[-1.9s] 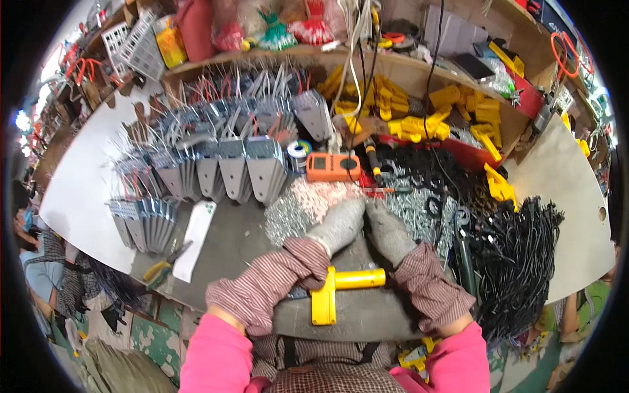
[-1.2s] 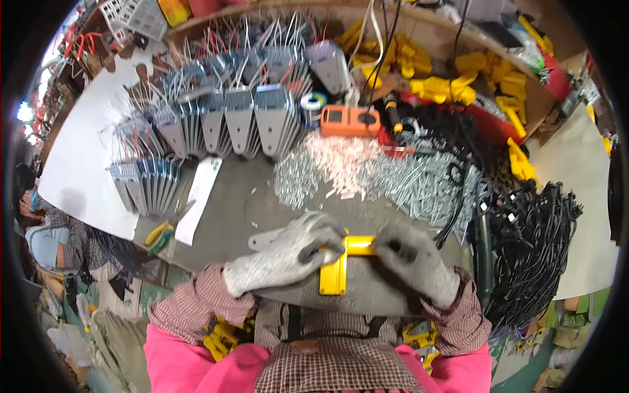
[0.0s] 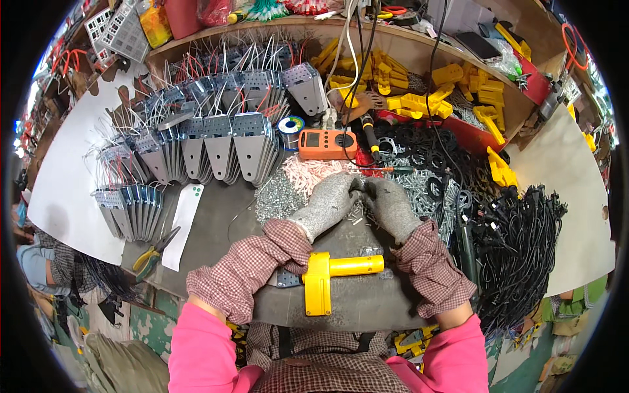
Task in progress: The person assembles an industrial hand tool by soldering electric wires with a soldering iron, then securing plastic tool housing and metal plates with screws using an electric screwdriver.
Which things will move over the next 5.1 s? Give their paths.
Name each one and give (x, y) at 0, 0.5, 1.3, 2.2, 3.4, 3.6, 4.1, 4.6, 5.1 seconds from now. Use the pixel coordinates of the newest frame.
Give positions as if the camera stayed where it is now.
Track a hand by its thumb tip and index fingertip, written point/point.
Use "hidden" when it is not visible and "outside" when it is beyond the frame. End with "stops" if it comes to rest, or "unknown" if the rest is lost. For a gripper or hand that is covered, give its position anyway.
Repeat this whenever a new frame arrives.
yellow hand tool with metal plate and cord: (317, 270) (319, 280) (319, 289) (313, 270) (313, 271) (313, 271) (314, 292) (334, 267) (317, 308)
dark green electric screwdriver: (468, 257) (468, 257) (468, 257) (468, 257) (468, 257) (468, 257) (468, 257) (464, 247) (430, 228)
left hand: (355, 196)/(354, 189) (365, 251)/(367, 246) (366, 259)/(370, 253) (355, 231)/(359, 225) (354, 235)/(358, 225) (338, 246)/(349, 237) (331, 266)/(347, 252) (326, 283)/(341, 254) (366, 275)/(370, 247)
right hand: (368, 194)/(364, 186) (376, 275)/(375, 267) (369, 281)/(370, 274) (364, 285)/(360, 262) (418, 250)/(419, 243) (384, 304)/(379, 294) (342, 296)/(334, 277) (464, 274)/(479, 251) (458, 245)/(427, 204)

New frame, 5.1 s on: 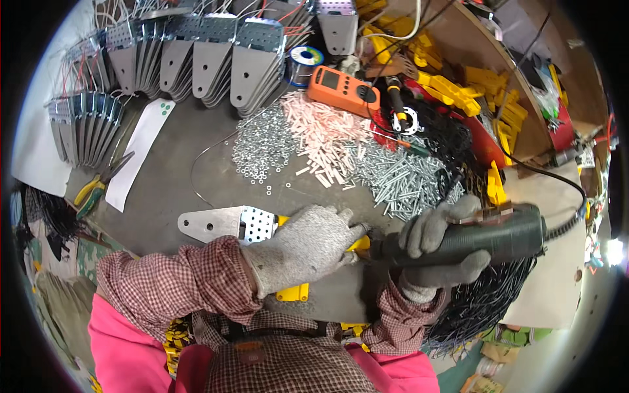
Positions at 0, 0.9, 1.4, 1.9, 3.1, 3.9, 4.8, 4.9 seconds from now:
yellow hand tool with metal plate and cord: (290, 292) (276, 231) (278, 230) (279, 231) (288, 225) (302, 247) (302, 254) (302, 254)
dark green electric screwdriver: (472, 241) (449, 255) (464, 273) (455, 272) (412, 378) (460, 270) (532, 171) (459, 224)
left hand: (349, 259)/(360, 225) (333, 264)/(338, 239) (343, 264)/(344, 239) (340, 260)/(346, 234) (363, 250)/(359, 220) (298, 265)/(303, 221) (295, 219)/(302, 185) (279, 188)/(286, 176)
right hand: (490, 267)/(463, 207) (487, 286)/(456, 215) (475, 294)/(450, 230) (450, 313)/(428, 229) outside/(393, 352) (455, 354)/(426, 235) (425, 305)/(410, 145) (500, 289)/(489, 176)

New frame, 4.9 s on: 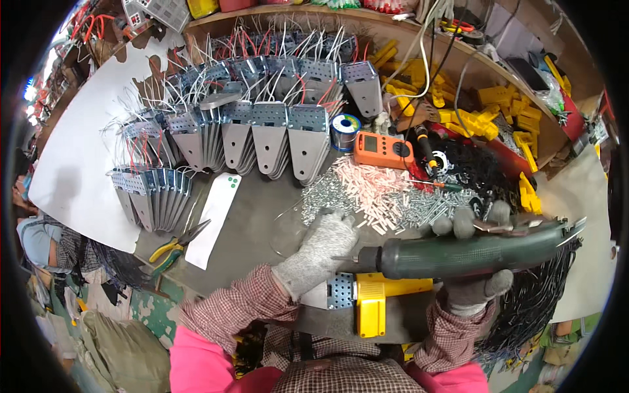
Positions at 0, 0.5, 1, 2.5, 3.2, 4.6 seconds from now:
dark green electric screwdriver: (467, 253) (462, 273) (461, 275) (456, 276) (464, 282) (455, 288)
left hand: (344, 240)/(348, 230) (334, 278)/(332, 271) (336, 297)/(332, 286) (339, 296)/(340, 284) (326, 258)/(336, 247) (320, 319)/(340, 297)
right hand: (511, 289)/(495, 213) (499, 263)/(491, 251) (499, 263)/(491, 253) (496, 263)/(488, 257) (505, 274)/(498, 256) (493, 276)/(485, 262)

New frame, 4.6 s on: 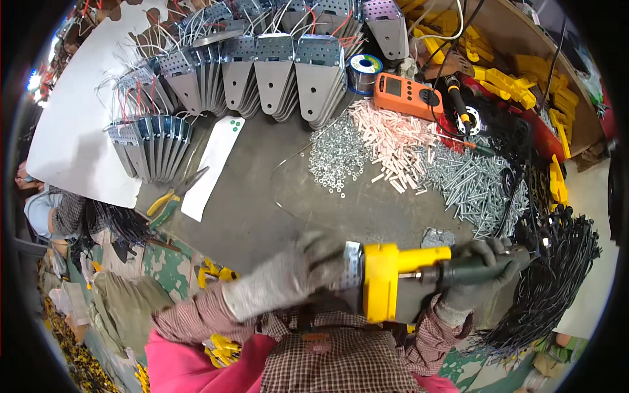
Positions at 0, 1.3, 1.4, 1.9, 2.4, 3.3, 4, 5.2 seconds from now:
yellow hand tool with metal plate and cord: (380, 265) (382, 229) (380, 229) (378, 219) (389, 224) (366, 281) (316, 238) (316, 238)
dark green electric screwdriver: (474, 269) (479, 242) (476, 238) (475, 235) (485, 248) hidden hidden (514, 273)
white sticker sheet with green dots: (211, 166) (211, 166) (211, 166) (211, 166) (211, 166) (211, 166) (243, 151) (243, 151)
left hand: (323, 282)/(346, 261) (347, 262)/(347, 243) (347, 262)/(347, 241) (346, 255)/(352, 238) (350, 257)/(355, 244) (318, 279)/(320, 250) (242, 146)/(229, 126) (234, 139)/(227, 104)
right hand: (515, 264)/(509, 246) (521, 237)/(509, 226) (521, 233)/(506, 221) (520, 235)/(507, 223) (512, 250)/(503, 232) (538, 164)/(547, 156) (427, 96)/(425, 92) (348, 139)/(351, 133)

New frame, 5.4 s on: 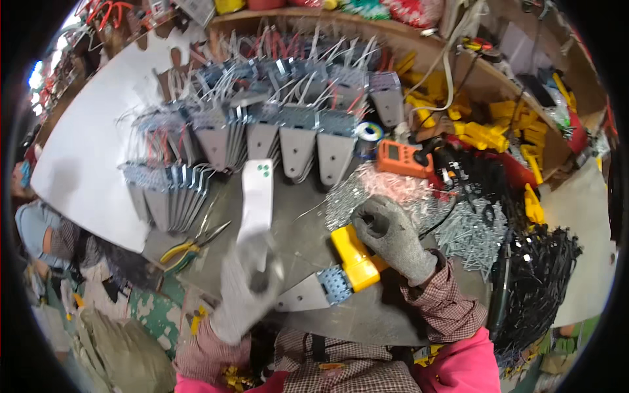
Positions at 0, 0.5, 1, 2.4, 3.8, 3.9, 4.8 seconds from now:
yellow hand tool with metal plate and cord: (361, 272) (361, 272) (361, 272) (218, 337) hidden hidden hidden
white sticker sheet with green dots: (257, 208) (284, 233) (305, 211) (256, 232) stops
metal heating plate with wires: hidden hidden hidden hidden (387, 285) (369, 288) (366, 296)
black plastic ring: hidden hidden hidden hidden hidden (493, 262) (442, 286)
left hand: (277, 267)/(275, 242) (293, 216)/(291, 201) (306, 227)/(305, 213) (257, 342)/(256, 335) (346, 299)/(375, 283) (343, 312)/(363, 292) (418, 308)/(430, 292)
right hand: (358, 230)/(360, 219) (315, 219)/(316, 204) (324, 219)/(323, 207) (377, 350)/(360, 341) (490, 279)/(490, 275) (484, 258)/(483, 254) (454, 291)/(450, 282)

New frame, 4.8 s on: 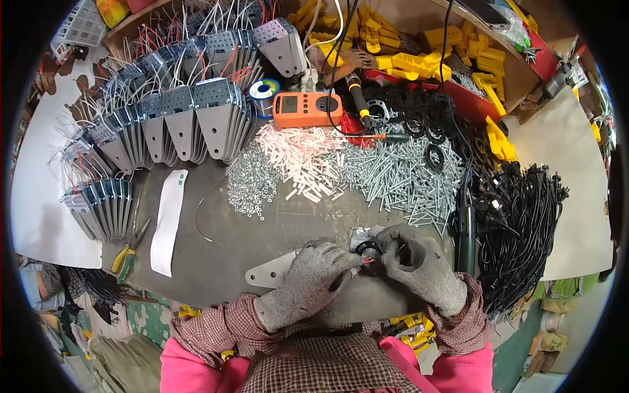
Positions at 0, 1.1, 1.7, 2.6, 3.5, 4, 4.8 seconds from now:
metal heating plate with wires: (280, 272) (272, 276) hidden hidden hidden (246, 279) (246, 278)
yellow plastic tool housing: hidden hidden (357, 291) (362, 297) (349, 299) (344, 268) (323, 271)
black plastic ring: (370, 252) hidden hidden hidden hidden (307, 279) hidden
left hand: (348, 279)/(359, 259) (330, 283)/(324, 259) (329, 286)/(340, 257) (389, 267)/(394, 256) (337, 296)/(365, 265) (309, 301)/(306, 255) (315, 301)/(309, 260)
right hand: (387, 256)/(381, 245) (363, 43)/(366, 26) (438, 240)/(443, 224) (380, 314)/(373, 301) (363, 312)/(356, 296) (362, 281)/(367, 255) (465, 242)/(482, 227)

